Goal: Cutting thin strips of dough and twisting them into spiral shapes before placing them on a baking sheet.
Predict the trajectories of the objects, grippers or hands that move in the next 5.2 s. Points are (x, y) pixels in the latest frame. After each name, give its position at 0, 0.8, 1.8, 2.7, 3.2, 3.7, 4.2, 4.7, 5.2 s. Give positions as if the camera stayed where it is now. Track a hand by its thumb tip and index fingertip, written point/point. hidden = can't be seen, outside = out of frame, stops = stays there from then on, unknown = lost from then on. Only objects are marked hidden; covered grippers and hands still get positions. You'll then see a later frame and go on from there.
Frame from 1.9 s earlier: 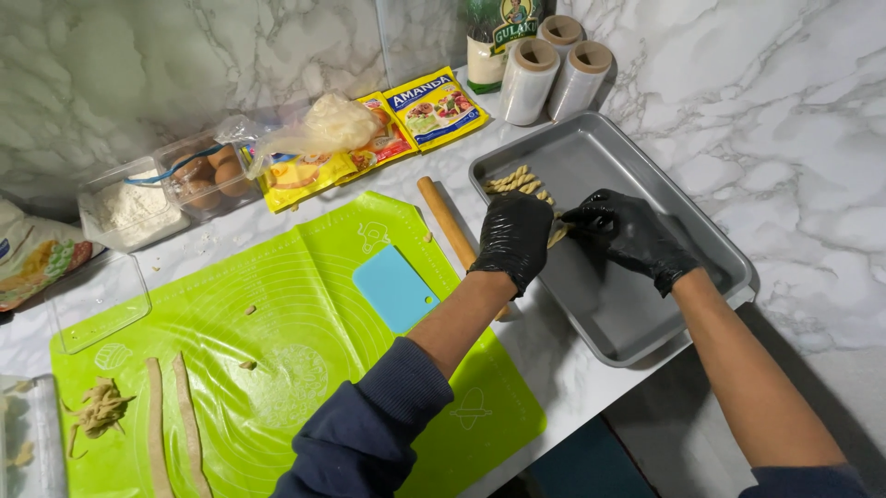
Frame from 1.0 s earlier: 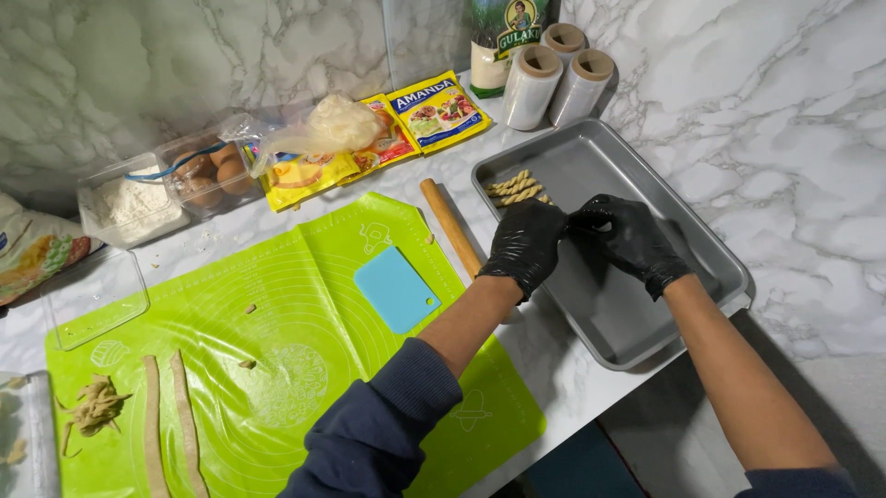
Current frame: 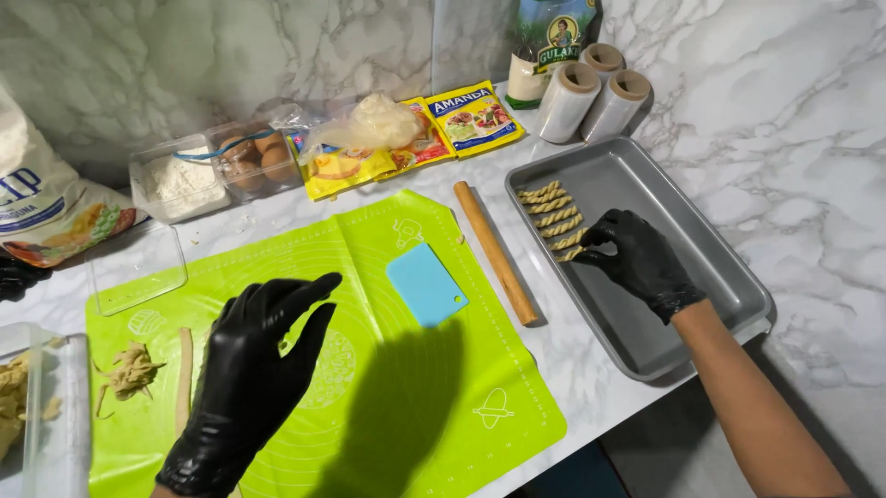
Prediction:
left hand: (324, 309)/(337, 275) (205, 360)/(209, 352) (79, 349)/(74, 332) outside (45, 353)/(47, 321) outside (10, 373)/(15, 340) (44, 366)/(36, 330) (37, 364)/(37, 326)
right hand: (578, 255)/(587, 244) (557, 252)/(548, 244) (272, 308)/(265, 306) unknown

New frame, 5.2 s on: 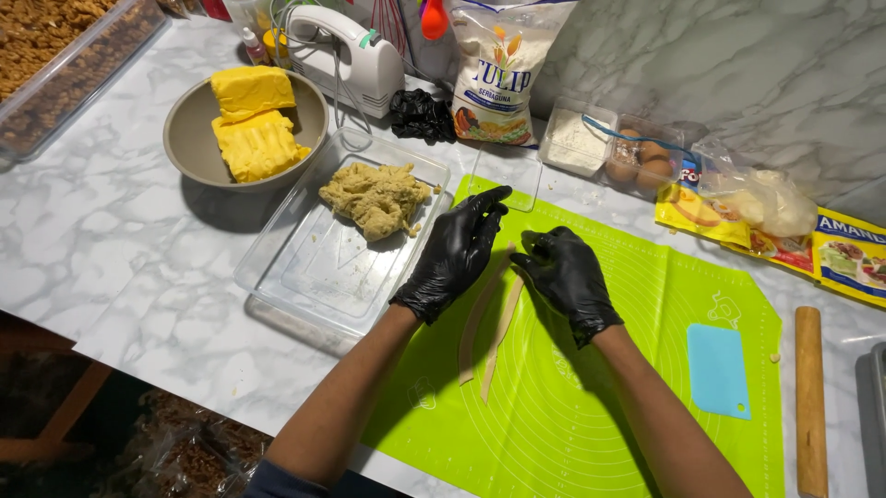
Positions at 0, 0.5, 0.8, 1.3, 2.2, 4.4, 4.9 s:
flat dough strip: (501, 328) (499, 330) (496, 320) (664, 390) (654, 413) (578, 377) (578, 377)
blue dough scraper: (718, 371) (718, 371) (718, 371) (718, 371) (718, 371) (653, 375) (637, 373)
left hand: (493, 214)/(508, 190) (506, 216)/(509, 194) (523, 270)/(538, 279) (569, 408)/(583, 388) (589, 391)/(602, 368) unknown
right hand: (515, 258)/(521, 241) (506, 250)/(507, 233) (541, 275)/(542, 250) (786, 394)/(783, 370) (760, 444)/(773, 430) (654, 382)/(647, 372) (658, 383)/(652, 379)

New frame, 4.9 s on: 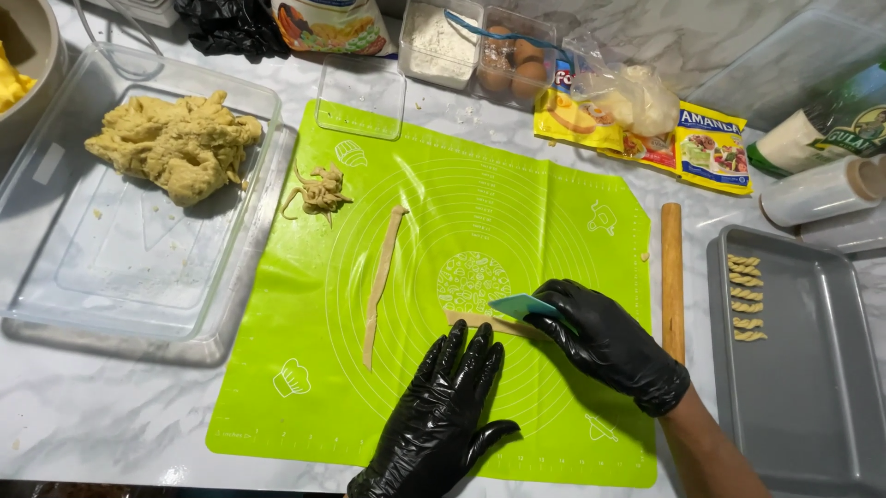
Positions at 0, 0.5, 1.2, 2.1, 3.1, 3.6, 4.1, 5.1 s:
blue dough scraper: (523, 307) (508, 305) (506, 308) (510, 310) (502, 316) (497, 316) (491, 314) (467, 314)
right hand: (542, 316)/(536, 312) (527, 313)/(527, 314) (532, 322)/(514, 301) (536, 324)/(519, 302) (535, 334)/(510, 304) (528, 333)/(505, 310) (516, 327)/(497, 309) (496, 322)/(479, 312)

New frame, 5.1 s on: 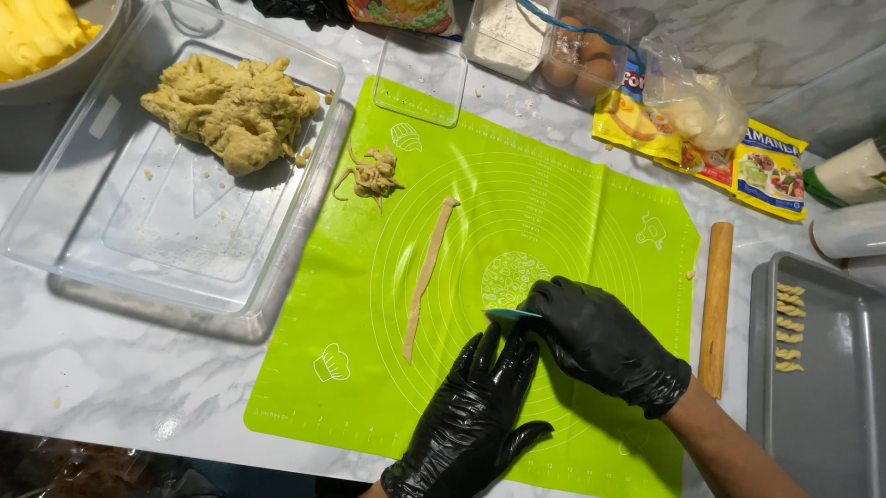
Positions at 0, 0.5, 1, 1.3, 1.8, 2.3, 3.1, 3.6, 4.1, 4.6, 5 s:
blue dough scraper: (512, 315) (502, 317) (610, 256) (628, 262) (623, 243) stops
thin dough trimming: hidden hidden (538, 277) (538, 277) (553, 267) hidden hidden hidden hidden hidden hidden
left hand: (549, 425)/(537, 344) (551, 426)/(538, 343) (564, 435)/(562, 369) (569, 328)/(576, 271) (560, 262)/(571, 268) (392, 162)/(401, 148) (545, 272)/(555, 274) (518, 215)/(540, 208) (525, 235)/(520, 244) (365, 172)/(404, 146) (378, 173)/(391, 146)
right hand: (543, 328)/(527, 315) (545, 333)/(522, 322) (624, 261)/(597, 248) (640, 267)/(635, 240) (670, 237)/(678, 222) (692, 240)/(689, 224) (640, 262)/(631, 249) stops

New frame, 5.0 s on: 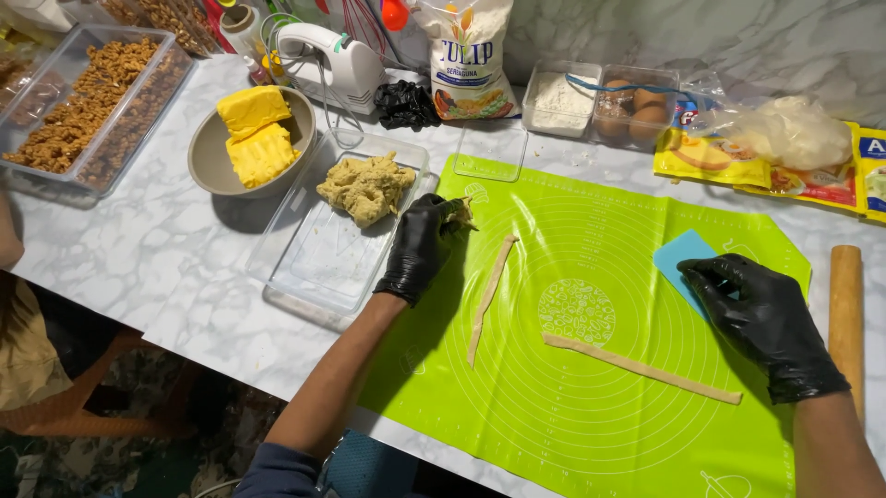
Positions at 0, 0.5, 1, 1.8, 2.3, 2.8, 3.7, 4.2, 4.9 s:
flat dough strip: (641, 368) (641, 368) (641, 368) (642, 362) (652, 369) (646, 359) (598, 338) (596, 339) (588, 333)
small clump of dough scraps: (460, 214) (485, 197) stops
left hand: (451, 218)/(459, 198) (486, 192)/(485, 185) (516, 275)/(526, 259) (542, 338)/(553, 333) (568, 333)/(572, 329) (560, 306)/(564, 293) (739, 392)/(730, 383) (711, 393)/(721, 386) (710, 391)/(713, 384)
right hand: (697, 283)/(688, 268) (695, 284)/(686, 273) (754, 358)/(749, 343) (735, 402)/(744, 396) (763, 408)/(752, 386) (757, 389)/(771, 377) (740, 397)/(752, 379) (752, 395)/(757, 379) (727, 389)/(733, 374)

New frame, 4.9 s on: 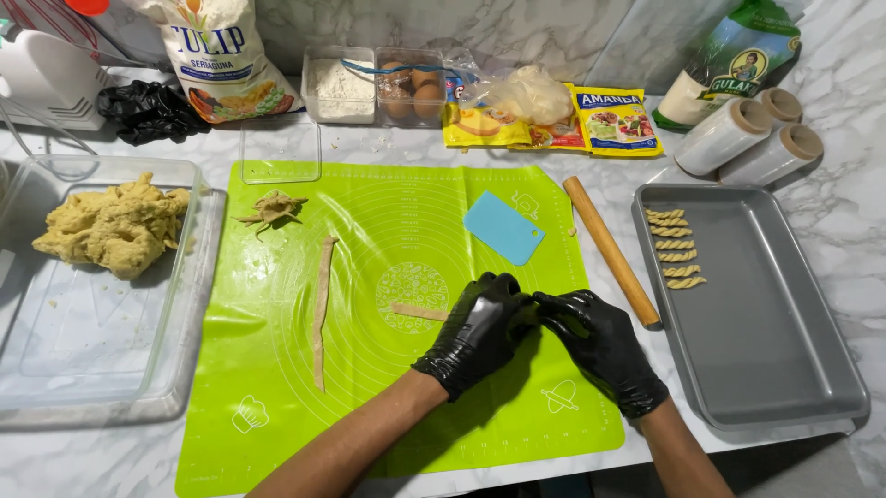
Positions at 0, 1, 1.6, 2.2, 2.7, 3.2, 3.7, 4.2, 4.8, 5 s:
flat dough strip: (426, 313) (418, 311) (408, 311) (401, 309) (483, 313) (521, 317) (561, 321) (549, 320) (540, 320) (535, 322)
left hand: (528, 327)/(528, 320) (517, 316)/(517, 314) (498, 322)/(500, 321) (486, 324)/(484, 330) (483, 318)/(483, 316) (457, 320)/(458, 314) (450, 322)/(467, 307) (438, 309)/(439, 308) (415, 320)/(421, 294) (411, 313)/(414, 305)
right hand: (538, 321)/(538, 308) (527, 327)/(522, 306) (514, 324)/(513, 306) (503, 318)/(499, 306) (491, 321)/(488, 309) (484, 320)/(481, 307) (471, 318)/(466, 307) (451, 319)/(444, 308) (435, 315)/(432, 300) (428, 314)/(421, 304)

